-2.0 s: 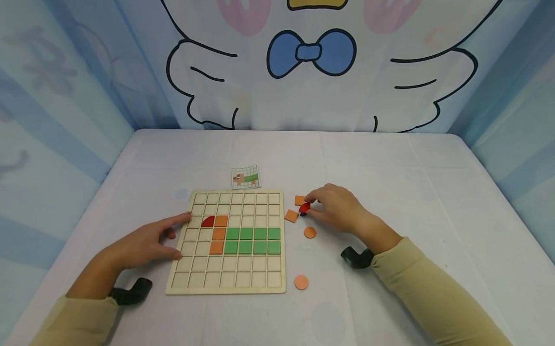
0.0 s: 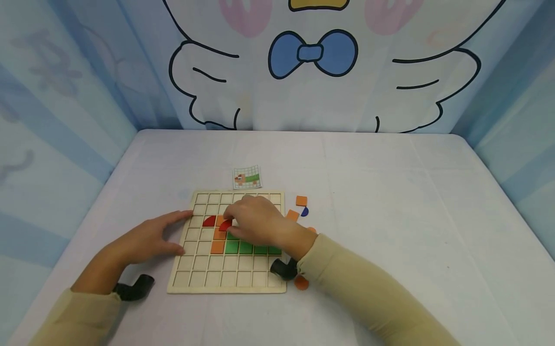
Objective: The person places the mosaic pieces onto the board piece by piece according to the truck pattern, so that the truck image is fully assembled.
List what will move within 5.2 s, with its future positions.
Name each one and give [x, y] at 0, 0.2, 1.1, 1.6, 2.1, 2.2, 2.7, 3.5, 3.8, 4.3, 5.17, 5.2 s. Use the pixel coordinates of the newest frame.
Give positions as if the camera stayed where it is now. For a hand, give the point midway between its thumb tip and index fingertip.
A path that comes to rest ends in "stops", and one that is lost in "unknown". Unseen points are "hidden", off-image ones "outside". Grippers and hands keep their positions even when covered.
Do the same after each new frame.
red quarter-circle tile: [225, 226] [215, 227] [195, 234] stops
right hand: [229, 224] [221, 225] [200, 232] [200, 233] [198, 234] [199, 234] [207, 225] [276, 205] [295, 204] [305, 210] stops

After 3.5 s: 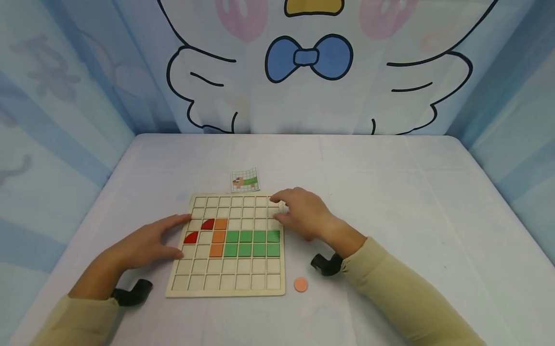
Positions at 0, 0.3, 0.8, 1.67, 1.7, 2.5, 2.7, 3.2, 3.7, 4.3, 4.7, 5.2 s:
small blue semicircle tile: hidden hidden [303, 213] [300, 217] [300, 217] [304, 215] [304, 215] [302, 215] [300, 215] [268, 220] [244, 226] [218, 234]
right hand: [275, 207] [293, 206] [304, 212] [303, 214] [302, 214] [303, 214] [303, 214] [303, 215] [302, 214] [271, 218] [245, 224] [220, 234]

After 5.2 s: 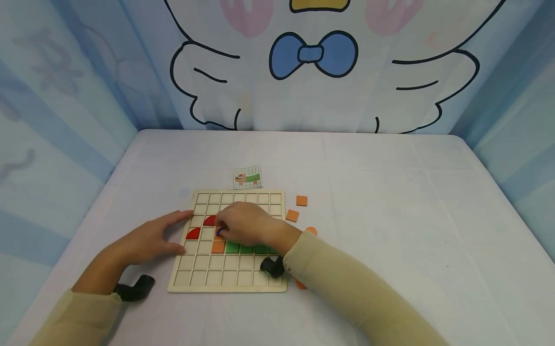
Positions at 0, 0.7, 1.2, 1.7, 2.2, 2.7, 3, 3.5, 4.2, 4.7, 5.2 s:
small blue semicircle tile: [220, 231] [207, 235] stops
right hand: [222, 231] [209, 229] [207, 231] [207, 230] [210, 228] [231, 221] [253, 216] [283, 210] [294, 214] [295, 212] [287, 210]

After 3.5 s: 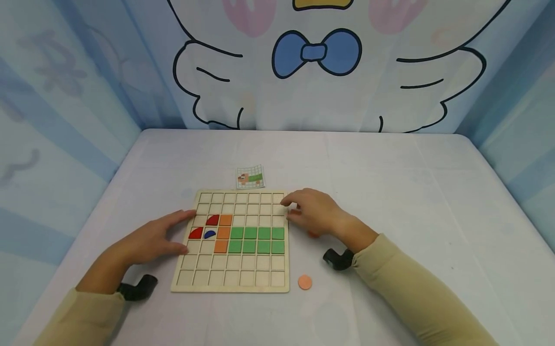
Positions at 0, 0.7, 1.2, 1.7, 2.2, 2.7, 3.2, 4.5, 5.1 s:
orange square tile: [295, 215] [295, 214] [296, 214] [287, 211] [248, 228] [215, 243] [201, 249] [191, 247] [192, 246]
right hand: [286, 210] [297, 214] [298, 212] [289, 210] [251, 227] [218, 240] [207, 246] [199, 248] [204, 243]

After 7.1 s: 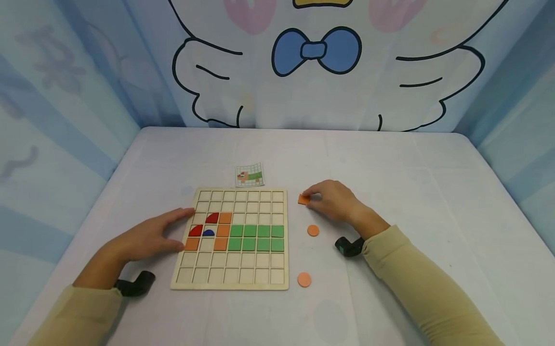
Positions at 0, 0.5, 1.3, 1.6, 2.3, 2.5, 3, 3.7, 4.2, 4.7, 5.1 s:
orange square tile: [304, 200] [303, 199] [277, 205] [262, 210] [232, 226] [224, 233] [212, 243] [208, 245] stops
right hand: [306, 199] [305, 199] [280, 205] [266, 210] [234, 226] [227, 232] [215, 243] [212, 245] [212, 245] [213, 241] [212, 236]

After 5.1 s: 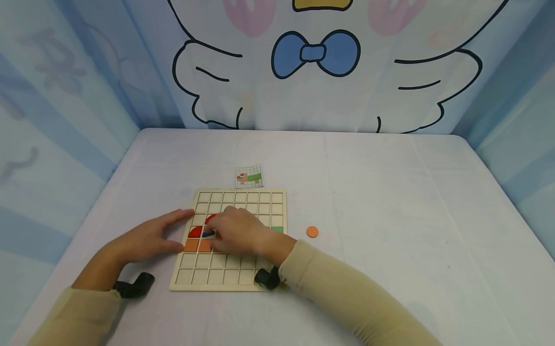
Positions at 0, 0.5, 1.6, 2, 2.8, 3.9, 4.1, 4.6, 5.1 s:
right hand: [212, 237] [208, 238] [209, 238] [211, 232] [210, 229] [212, 228] [218, 224] [247, 224] [274, 225]

